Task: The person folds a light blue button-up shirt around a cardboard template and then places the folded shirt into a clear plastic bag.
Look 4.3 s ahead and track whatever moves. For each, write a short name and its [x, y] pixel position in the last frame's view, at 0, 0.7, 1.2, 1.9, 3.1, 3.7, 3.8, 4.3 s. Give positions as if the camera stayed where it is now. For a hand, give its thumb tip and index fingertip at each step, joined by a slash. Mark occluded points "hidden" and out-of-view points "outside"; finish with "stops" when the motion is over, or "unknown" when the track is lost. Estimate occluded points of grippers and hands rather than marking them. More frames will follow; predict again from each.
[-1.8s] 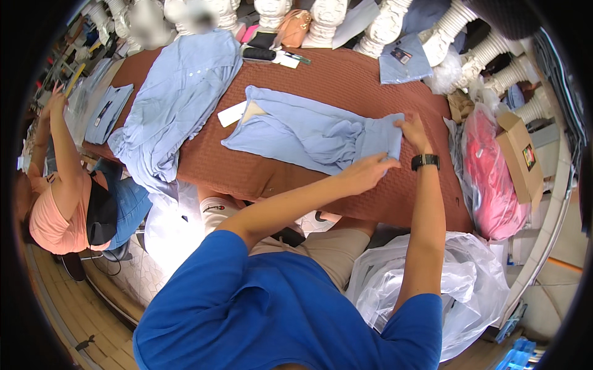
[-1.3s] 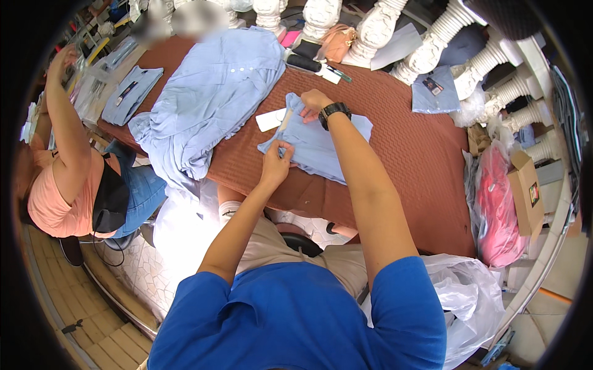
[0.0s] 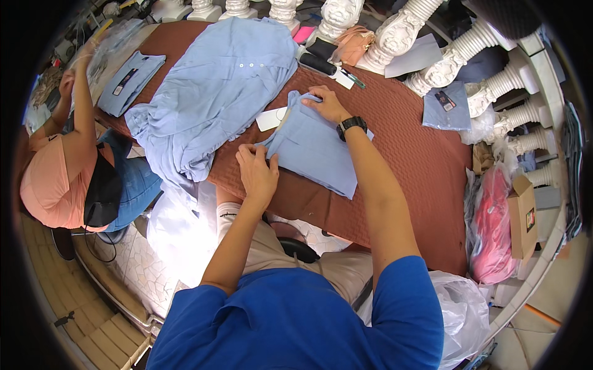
light blue button-up shirt with hang tag: [313, 148] [311, 145] [396, 109] [363, 167] [354, 164] [349, 163] [353, 164] [356, 164]
left hand: [275, 157]/[265, 151] [265, 148]/[256, 149] [354, 82]/[361, 73] [316, 193]/[319, 190] [366, 114]/[361, 108] [367, 119]/[356, 109] [364, 118]/[354, 105] [354, 156]/[362, 138]
right hand: [303, 102]/[307, 93] [292, 98]/[298, 94] [434, 103]/[440, 92] [370, 218]/[372, 207] [382, 129]/[385, 125] [380, 130]/[382, 129] [387, 131]/[390, 130] [371, 160]/[387, 154]

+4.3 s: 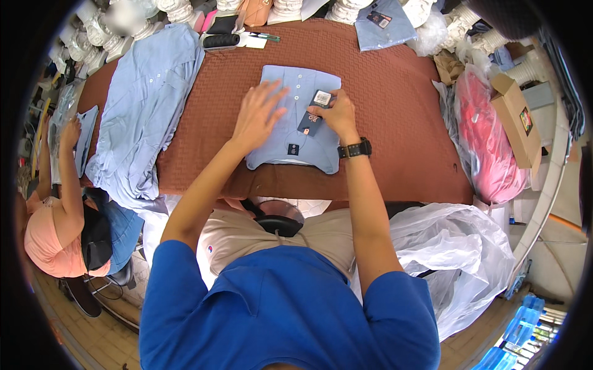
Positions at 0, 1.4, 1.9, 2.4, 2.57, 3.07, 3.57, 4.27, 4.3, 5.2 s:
clear plastic garment bag: [442, 296] [442, 296] [442, 296] [442, 296] [442, 296] [442, 296] [442, 296] [436, 305] [435, 305] [255, 184]
large translucent white plastic sack: [445, 259] [445, 259] [445, 259] [445, 259] [445, 259] [445, 259] [427, 288] [435, 296] stops
left hand: [285, 110]/[285, 90] [265, 106]/[258, 108] [307, 118]/[307, 94] [309, 128]/[311, 105] [308, 129]/[309, 107] [307, 125]/[309, 104] [309, 137]/[312, 114] [395, 303]/[408, 311] [400, 299]/[414, 306] [248, 136]/[239, 126]
right hand: [312, 108]/[330, 95] [333, 120]/[339, 119] [315, 103]/[321, 87] [316, 113]/[318, 98] [315, 114]/[318, 98] [315, 111]/[322, 94] [464, 274]/[470, 268] [437, 315]/[449, 306] [444, 310]/[455, 302] [260, 137]/[254, 130]

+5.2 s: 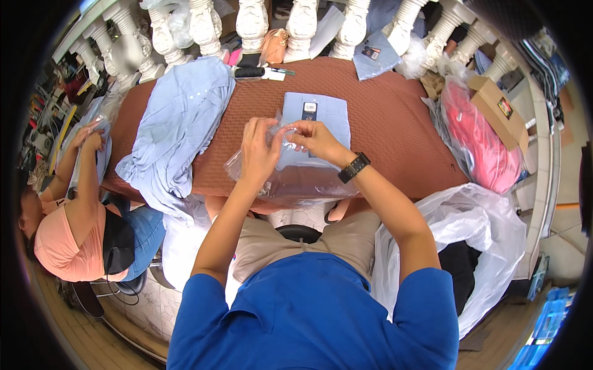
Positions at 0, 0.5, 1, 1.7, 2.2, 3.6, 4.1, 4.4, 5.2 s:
clear plastic garment bag: [287, 168] [290, 154] [301, 156] [304, 165] [308, 166] [301, 163] [306, 140] [336, 72] [328, 75]
left hand: [282, 132]/[275, 124] [251, 109]/[254, 109] [268, 123]/[264, 123] [263, 134]/[261, 135] [265, 146]/[259, 139] [274, 132]/[268, 118] [278, 96]/[272, 94] [292, 13]/[292, 14] [295, 94]/[294, 89]
right hand: [289, 137]/[283, 134] [298, 121]/[292, 120] [301, 131]/[300, 121] [311, 133]/[312, 121] [318, 134]/[319, 123] [315, 137]/[314, 129] [324, 96]/[327, 97] [354, 22]/[354, 21] [339, 96]/[342, 96]

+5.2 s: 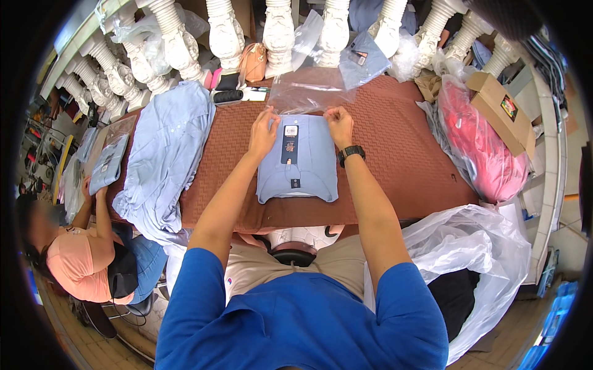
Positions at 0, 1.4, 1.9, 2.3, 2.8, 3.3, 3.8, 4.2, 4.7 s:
clear plastic garment bag: [310, 92] [310, 96] [305, 101] [301, 106] stops
left hand: [277, 117]/[276, 111] [289, 99]/[305, 88] [283, 116]/[302, 106] [301, 137]/[325, 123] [306, 134]/[329, 124] [325, 133]/[337, 125] [327, 132]/[332, 126] [316, 127]/[327, 117] [324, 122]/[325, 117]
right hand: [326, 113]/[329, 112] [315, 126]/[320, 119] [329, 130]/[333, 124] [335, 124]/[331, 118] [332, 128]/[331, 120] [336, 132]/[339, 121] [334, 133]/[349, 128] [331, 131]/[344, 126] [329, 130]/[342, 123]

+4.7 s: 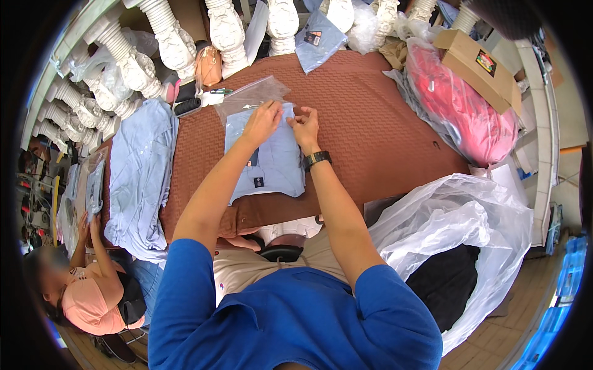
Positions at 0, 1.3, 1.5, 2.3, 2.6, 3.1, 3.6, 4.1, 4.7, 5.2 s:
light blue button-up shirt with hang tag: [266, 153] [264, 152] [264, 152] [257, 140] [251, 137] [249, 137] [251, 140] [249, 144] [252, 141] [263, 155]
clear plastic garment bag: [255, 101] [259, 105] [257, 109] [266, 107] [267, 106] [269, 110] [274, 108] [273, 108] [276, 104] [292, 117]
left hand: [281, 112]/[281, 107] [272, 145]/[269, 128] [242, 170]/[221, 163] [231, 167]/[237, 155] [242, 150]/[238, 145] [236, 134]/[244, 127] [253, 161]/[251, 151] [258, 168]/[247, 154] [265, 163]/[249, 148] [275, 172]/[263, 153]
right hand: [289, 118]/[303, 109] [294, 136]/[299, 140] [292, 160]/[308, 158] [283, 153]/[277, 158] [274, 154]/[270, 156] [265, 157]/[263, 156] [270, 160]/[274, 154] [270, 143]/[271, 128] [272, 134]/[273, 132] [263, 127]/[258, 113]

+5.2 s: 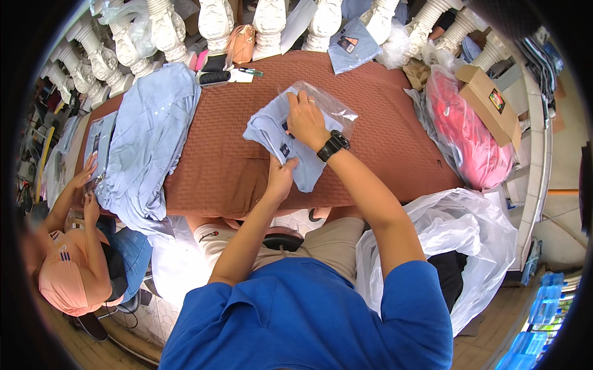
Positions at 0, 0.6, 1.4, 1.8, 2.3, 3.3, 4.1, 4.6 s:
light blue button-up shirt with hang tag: [289, 141] [278, 151] [270, 178] [271, 159] [270, 146] [278, 146] [284, 141] [287, 137]
clear plastic garment bag: [320, 111] [302, 108] [315, 114] [296, 113] [303, 111] [299, 109] [310, 112] [312, 108]
left hand: [297, 159]/[288, 139] [283, 183]/[278, 173] [270, 211]/[270, 202] [277, 194]/[273, 182] [272, 170]/[266, 154] [290, 173]/[277, 158] [297, 166]/[283, 148] [300, 164]/[286, 147]
right hand: [295, 113]/[293, 99] [271, 134]/[262, 120] [261, 165]/[256, 147] [255, 154]/[252, 140] [320, 155]/[317, 151] [316, 153]/[318, 149] [321, 151]/[322, 150] [304, 153]/[300, 131]

